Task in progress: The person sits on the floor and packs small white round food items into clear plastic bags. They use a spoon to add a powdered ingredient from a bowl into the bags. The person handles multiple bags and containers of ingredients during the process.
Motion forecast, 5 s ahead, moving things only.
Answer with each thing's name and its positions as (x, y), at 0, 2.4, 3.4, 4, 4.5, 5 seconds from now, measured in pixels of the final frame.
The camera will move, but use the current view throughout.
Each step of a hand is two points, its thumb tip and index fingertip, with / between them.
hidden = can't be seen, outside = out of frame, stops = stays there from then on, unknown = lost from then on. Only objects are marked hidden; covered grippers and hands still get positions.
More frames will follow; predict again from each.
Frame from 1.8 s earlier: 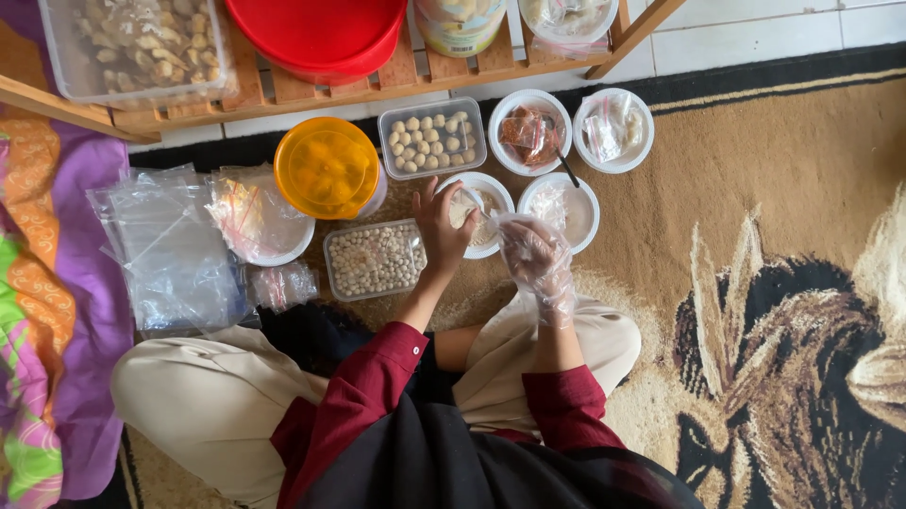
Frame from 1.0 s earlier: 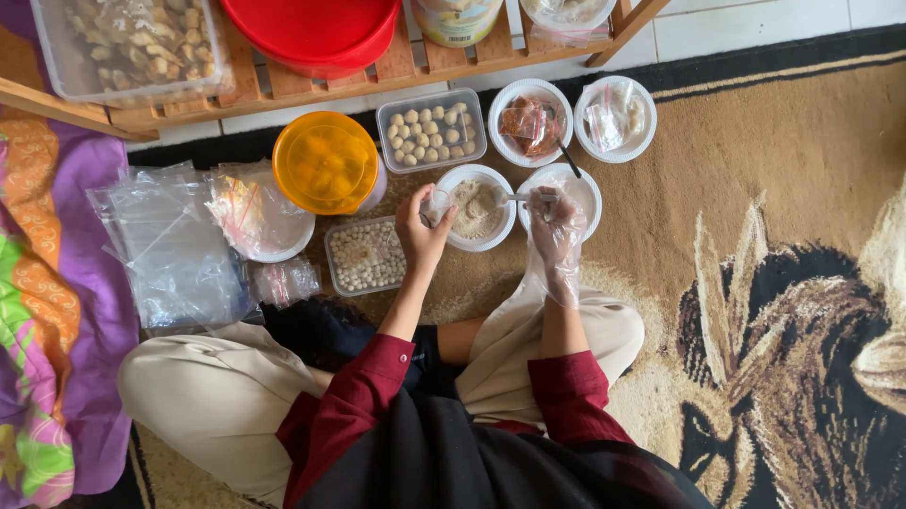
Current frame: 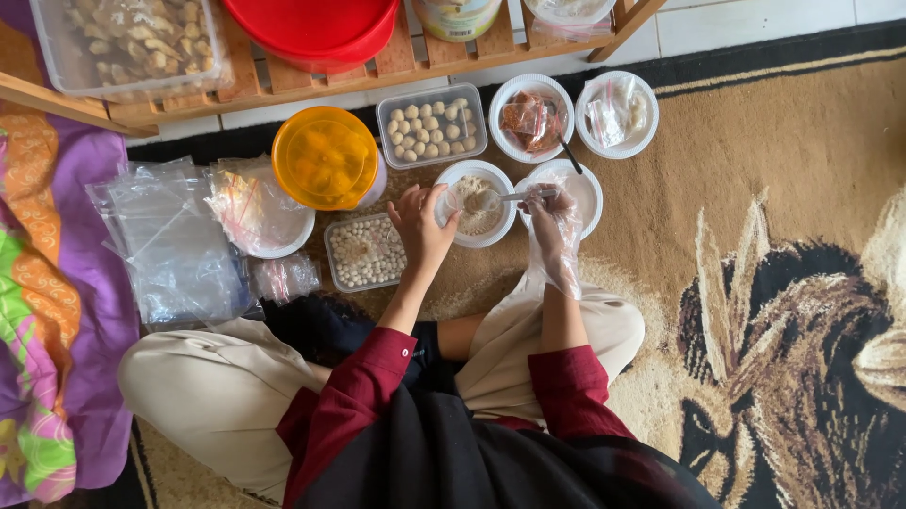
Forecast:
metal spoon: (507, 198) (489, 203) (506, 199) stops
small clear bag of pale powder: (449, 205) (462, 203) (470, 203) (447, 201) stops
left hand: (458, 218)/(445, 188) (474, 209)/(463, 181) (482, 208)/(472, 181) (470, 202)/(441, 174) (469, 214)/(441, 182) (469, 215)/(445, 182)
right hand: (528, 189)/(527, 189) (497, 221)/(491, 214) (532, 200)/(532, 194) (547, 190)/(544, 192) (527, 187)/(524, 192) (528, 186)/(524, 189)

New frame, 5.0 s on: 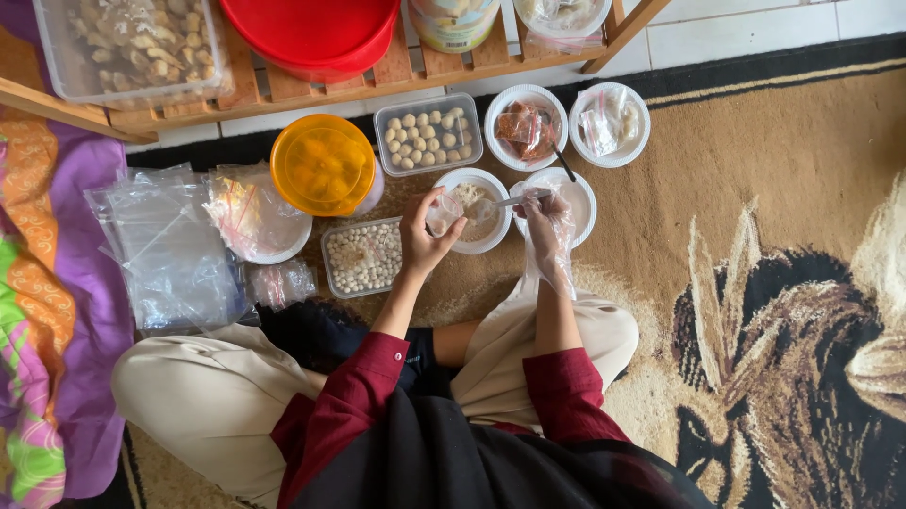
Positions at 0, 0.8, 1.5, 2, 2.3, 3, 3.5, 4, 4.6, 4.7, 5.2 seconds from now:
metal spoon: (507, 202) (515, 196) (475, 207) (532, 188) (517, 194) (510, 203) (504, 200) (506, 201) (506, 199) stops
small clear bag of pale powder: (444, 212) (451, 211) (449, 208) (443, 192) (432, 187) (433, 193) (421, 185) (426, 193) (444, 206) stops
left hand: (465, 220)/(442, 188) (463, 226)/(453, 197) (463, 212)/(450, 181) (448, 198)/(442, 178) (442, 191)/(430, 169) (443, 207)/(433, 168) (429, 198)/(422, 165) (440, 204)/(426, 166) (456, 221)/(447, 188) stops
right hand: (523, 192)/(519, 195) (540, 187)/(537, 196) (489, 223)/(485, 217) (565, 187)/(556, 188) (531, 188)/(531, 191) (521, 178)/(517, 182) (515, 187)/(514, 186) (515, 189)/(516, 191) (522, 187)/(522, 190) (523, 187)/(524, 189) (533, 186)/(536, 189)

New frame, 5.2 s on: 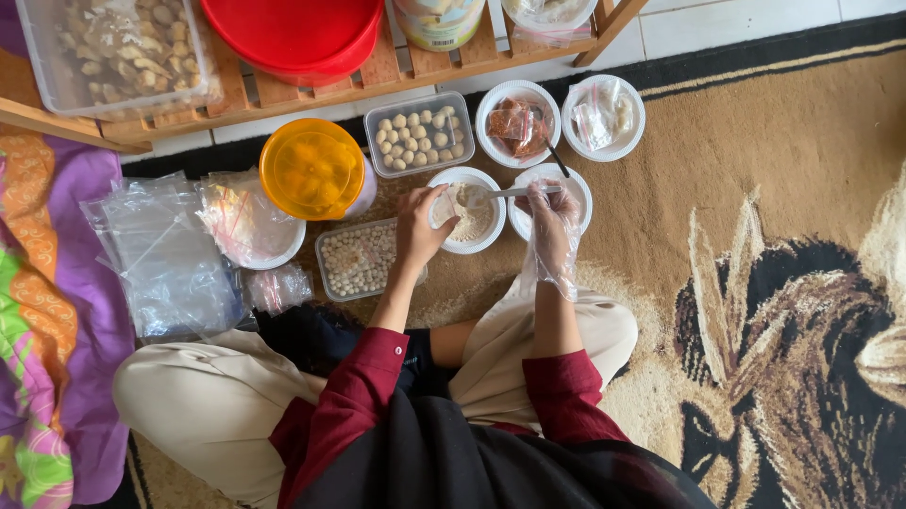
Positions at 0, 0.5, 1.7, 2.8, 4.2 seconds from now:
metal spoon: (504, 192) (478, 209) (482, 212) (516, 194) (501, 195)
left hand: (455, 221)/(446, 187) (469, 219)/(460, 188) (478, 223)/(469, 192) (455, 217)/(437, 183) (450, 220)/(428, 187)
right hand: (528, 184)/(531, 186) (480, 212)/(486, 214) (490, 209)/(493, 206) (543, 183)/(540, 189) (519, 183)/(520, 188)

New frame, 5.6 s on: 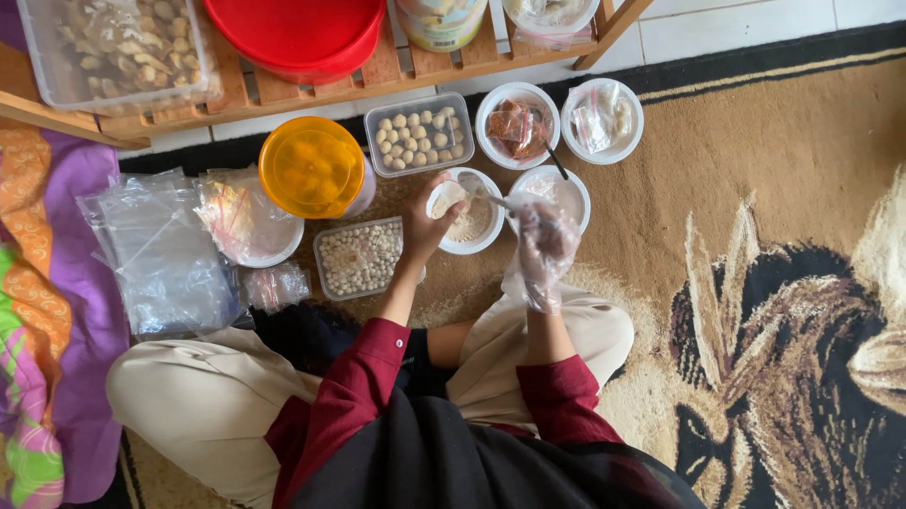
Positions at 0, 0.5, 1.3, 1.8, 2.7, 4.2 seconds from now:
metal spoon: (497, 201) (521, 188) (502, 195) (498, 196) (486, 196) (473, 278)
small clear bag of pale powder: (444, 202) (407, 194) (422, 200) (425, 196) (448, 200) (406, 282)
left hand: (465, 204)/(447, 173) (393, 201)/(411, 162) (420, 209)/(427, 182) (440, 206)/(433, 176) (466, 207)/(450, 177) (386, 277)/(420, 232)
right hand: (524, 210)/(522, 206) (546, 180)/(544, 187) (512, 181)/(509, 184) (514, 181)/(510, 185) (492, 194)/(492, 197) (476, 267)/(490, 247)

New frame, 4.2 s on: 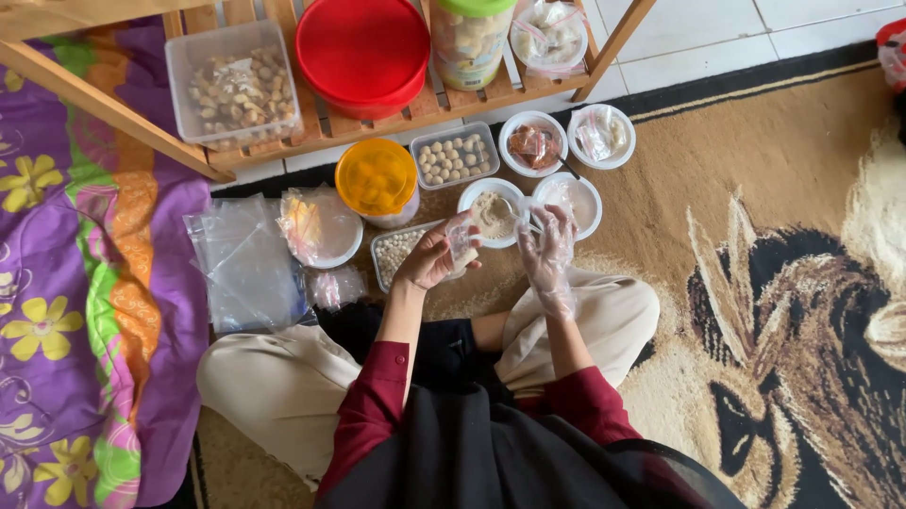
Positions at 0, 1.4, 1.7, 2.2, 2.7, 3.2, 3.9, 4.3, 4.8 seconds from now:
small clear bag of pale powder: (462, 247) (415, 248) (413, 246) (413, 247) (412, 253) (413, 255) (414, 259) (403, 254) (413, 261)
left hand: (448, 239)/(469, 210) (421, 261)/(403, 228) (409, 254)/(408, 246) (402, 255)/(402, 250) (406, 259)/(406, 255) (406, 256)/(405, 258) (408, 260)/(406, 260) (401, 262)/(400, 266) (395, 257)/(395, 262)
right hand: (519, 228)/(529, 210) (433, 229)/(440, 233) (429, 233)/(437, 238) (430, 238)/(435, 242) (417, 243)/(423, 248) (419, 245)/(426, 257) (418, 251)/(427, 258) (390, 255)/(409, 263) (404, 259)/(413, 263)

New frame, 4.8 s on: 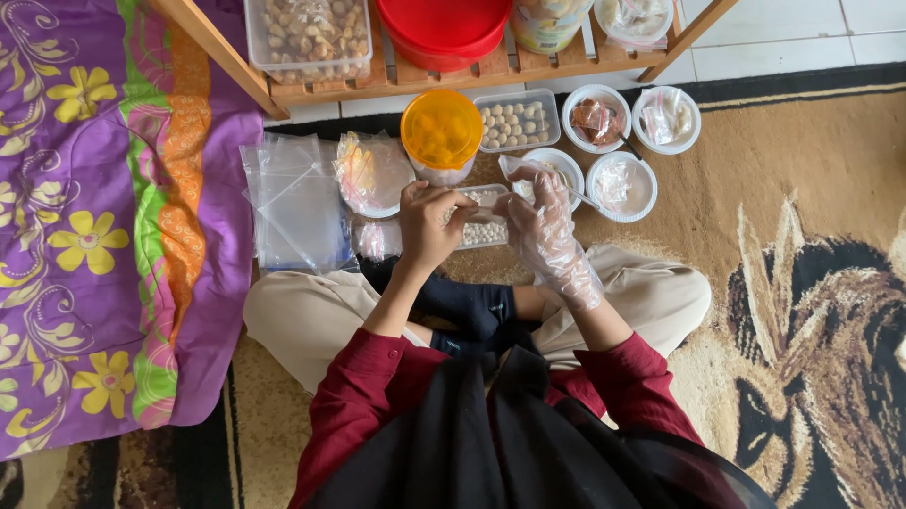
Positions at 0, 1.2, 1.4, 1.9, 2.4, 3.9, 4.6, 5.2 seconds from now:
small clear bag of pale powder: (483, 213) (481, 219) (480, 220) (458, 217) (454, 211) stops
small packet of red-brown seasoning: (595, 119) (595, 119) (595, 119) (595, 119) (604, 107) (508, 243) (514, 282) (519, 280)
left hand: (470, 205)/(472, 209) (474, 215)/(469, 219) (481, 228)/(476, 227) (453, 215)/(450, 211) (455, 216)/(455, 207) (512, 237)/(513, 248) (514, 286)/(510, 288) (515, 274)/(513, 273)
right hand: (495, 203)/(504, 208) (496, 211)/(505, 219) (500, 220)/(504, 223) (554, 176)/(558, 168) (606, 120)/(618, 107) (502, 240)/(497, 226) (519, 263)/(522, 260) (530, 254)/(535, 254)

